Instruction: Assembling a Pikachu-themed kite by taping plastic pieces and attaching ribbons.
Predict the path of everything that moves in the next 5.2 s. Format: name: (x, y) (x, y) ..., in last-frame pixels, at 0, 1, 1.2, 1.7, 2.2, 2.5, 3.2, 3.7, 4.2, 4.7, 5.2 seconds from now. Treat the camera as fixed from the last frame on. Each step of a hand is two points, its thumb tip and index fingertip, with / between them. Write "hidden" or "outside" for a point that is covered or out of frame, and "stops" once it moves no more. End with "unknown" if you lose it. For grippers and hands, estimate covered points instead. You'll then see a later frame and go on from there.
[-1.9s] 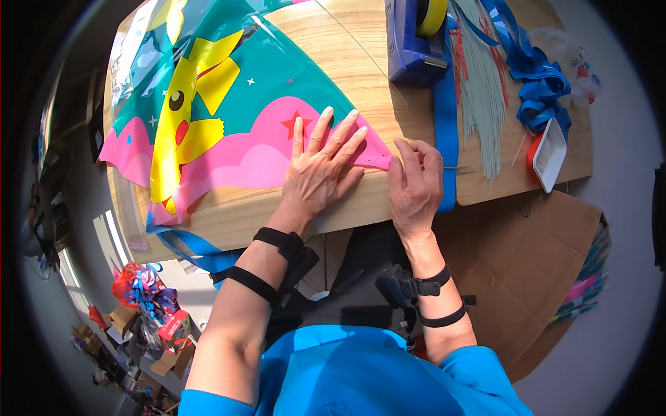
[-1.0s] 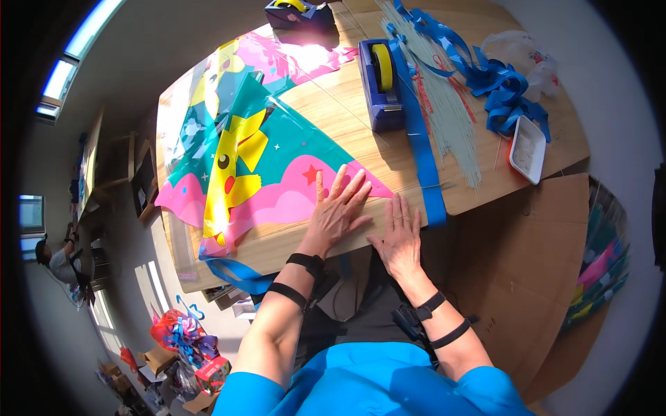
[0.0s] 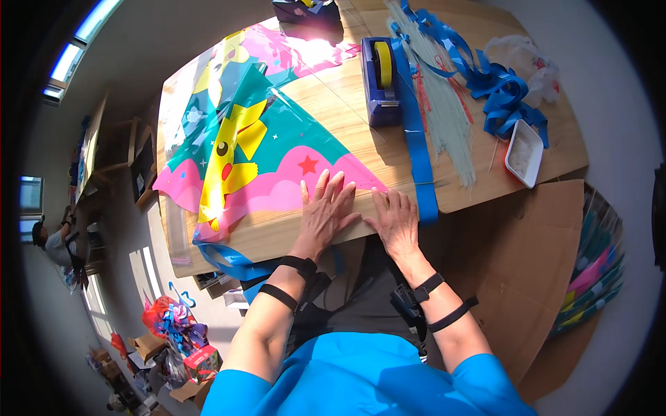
blue ribbon strip: hidden hidden hidden hidden hidden hidden (505, 119) (547, 91) (432, 212) (375, 287) (367, 311)
blue ribbon strip: hidden hidden hidden hidden hidden hidden hidden (547, 91) (432, 212) (375, 287) (373, 337)
left hand: (357, 215)/(355, 181) (358, 223)/(350, 180) (361, 219)/(348, 175) (352, 215)/(354, 188) (352, 216)/(356, 191) (355, 217)/(358, 193) (352, 215)/(356, 190) (355, 217)/(353, 184) (386, 249)/(431, 237) (326, 225)/(353, 221) (375, 280)/(383, 299)
right hand: (368, 218)/(377, 188) (370, 216)/(384, 194) (381, 219)/(395, 208) (456, 179)/(457, 180) (474, 102)/(473, 97) (451, 80)/(447, 68) (498, 131)/(499, 133) (566, 68)/(560, 68) (442, 258)/(429, 254) (421, 341)/(423, 342) (368, 270)/(371, 271)

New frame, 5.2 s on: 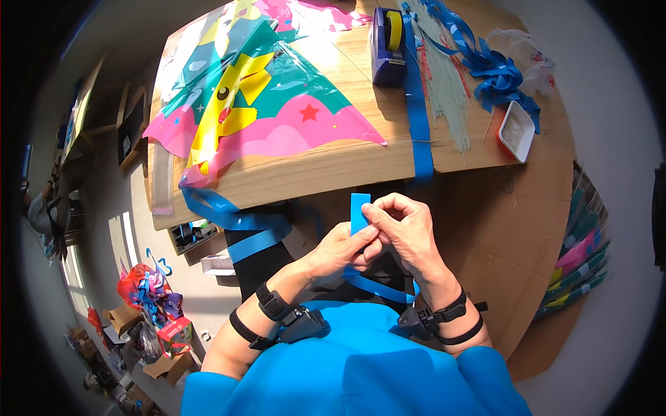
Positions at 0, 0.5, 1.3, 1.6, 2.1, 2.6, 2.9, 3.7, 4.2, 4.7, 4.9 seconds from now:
blue ribbon strip: (364, 255) (353, 242) (364, 190) (356, 177) (357, 175) (351, 167) (355, 166) (355, 173) stops
blue ribbon strip: (369, 285) (362, 268) (348, 199) (349, 203) (351, 207) (339, 189) (341, 194) (344, 201) stops
left hand: (375, 219)/(381, 243) (354, 197)/(369, 219) (341, 165)/(347, 144) (341, 171)/(351, 157) (340, 171)/(356, 153) (333, 164)/(359, 141) (333, 166)/(355, 151) (334, 173)/(356, 153) (334, 173)/(356, 154) unknown
right hand: (368, 208)/(370, 213) (364, 194)/(364, 200) (377, 149)/(378, 152) (367, 143)/(373, 146) (369, 165)/(365, 146) (350, 175)/(348, 182) (371, 169)/(368, 151) (371, 167)/(366, 143) stops

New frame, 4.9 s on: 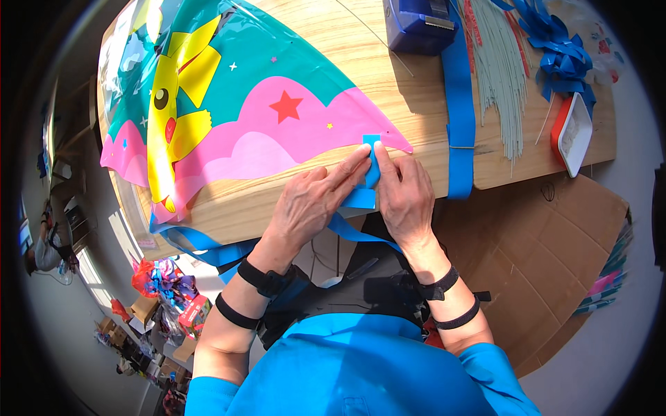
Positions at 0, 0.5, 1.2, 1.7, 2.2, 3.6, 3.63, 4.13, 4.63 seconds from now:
blue ribbon strip: (365, 193) (372, 190) (374, 178) (379, 175) (378, 178) stops
blue ribbon strip: (352, 234) (356, 234) (375, 231) (390, 232) (401, 232) stops
left hand: (335, 189)/(366, 158) (342, 188)/(368, 155) (344, 184)/(365, 146) stops
right hand: (388, 173)/(379, 144) (387, 172)/(380, 142) (392, 166)/(380, 140) (409, 152)/(407, 132) (441, 10)/(440, 24) (456, 83)/(444, 82) (457, 89)/(444, 88) (445, 56)/(440, 66) (439, 65)/(436, 69)

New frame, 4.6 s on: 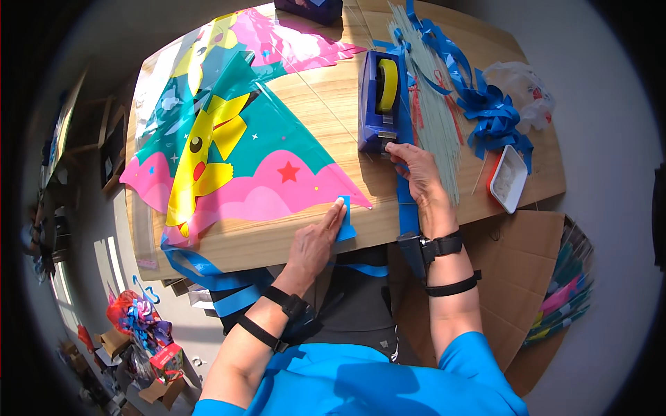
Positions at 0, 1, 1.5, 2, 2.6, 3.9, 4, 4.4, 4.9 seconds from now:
Pikachu kite: (232, 156) (232, 156) (232, 156) (232, 156) (232, 156) (229, 161) (237, 154) (244, 151) (287, 118)
blue ribbon strip: (347, 231) (346, 227) (346, 228) (348, 230) (349, 229) (332, 252) (386, 203) stops
blue ribbon strip: (364, 269) (357, 265) (356, 265) (358, 265) (357, 263) (326, 276) (322, 298) (271, 318) (238, 302)
piece of clear tape: (386, 142) (344, 192) (344, 192) (346, 193) (345, 195) hidden hidden hidden hidden
left hand: (321, 234)/(341, 204) (324, 231)/(341, 207) (325, 230)/(342, 207) (326, 232)/(341, 206) (330, 229)/(341, 207) (301, 279)/(310, 258) (284, 290)/(292, 270) (204, 301)/(211, 290) (207, 269)/(229, 261)
right hand: (390, 146)/(389, 149) (352, 193)/(349, 195) (348, 194)/(346, 195) (349, 193)/(346, 194) (357, 189)/(357, 188) (351, 188)/(368, 183) (359, 187)/(371, 184) (441, 88)/(440, 78) (235, 173)/(223, 133)

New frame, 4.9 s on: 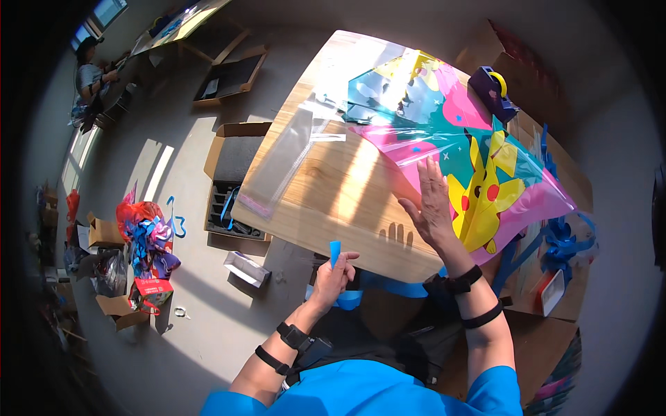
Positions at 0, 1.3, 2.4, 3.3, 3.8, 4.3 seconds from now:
Pikachu kite: (481, 187) (458, 211) stops
blue ribbon strip: (349, 296) (356, 283) (363, 262) stops
left hand: (342, 253)/(356, 257) (362, 279)/(367, 300) (351, 254)/(354, 250) (349, 257)/(369, 239) stops
right hand: (416, 194)/(433, 162) (360, 267)/(359, 275) (370, 236)/(386, 236) (382, 249)/(373, 231) stops

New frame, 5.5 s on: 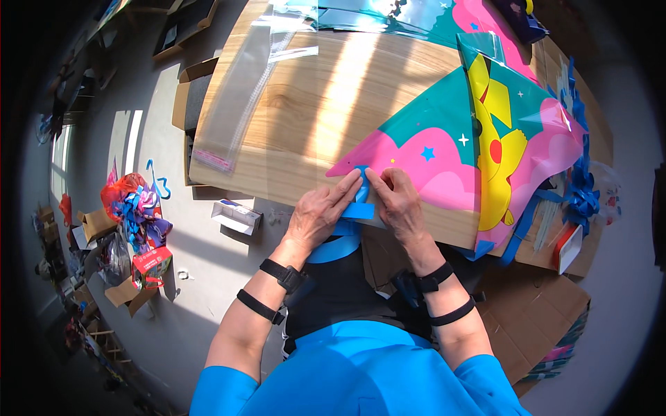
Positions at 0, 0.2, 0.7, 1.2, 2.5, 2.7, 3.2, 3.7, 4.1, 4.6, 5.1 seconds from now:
blue ribbon strip: (356, 212) (354, 214) (339, 233) (336, 230) (335, 234) (336, 236) (331, 233) (340, 227) (347, 234) (359, 208) (360, 210)
piece of clear tape: hidden hidden hidden hidden (525, 176) (526, 178) (530, 169) (576, 207) (385, 164) (362, 167) (360, 165)
left hand: (339, 202)/(359, 178) (338, 201)/(358, 178) (325, 197)/(359, 176) (317, 197)/(353, 174) (318, 199)/(354, 173) (320, 199)/(357, 174) (316, 199)/(351, 173) (328, 196)/(355, 170) (338, 198)/(362, 174) stops
right hand: (384, 191)/(369, 170) (382, 188)/(370, 167) (535, 206)/(534, 199) (545, 157)/(541, 160) (535, 183)/(526, 181) (531, 182)/(524, 178) (534, 176)/(527, 173) (567, 209)/(567, 200) (403, 171)/(390, 165) (380, 169)/(369, 165) (377, 168)/(367, 165)

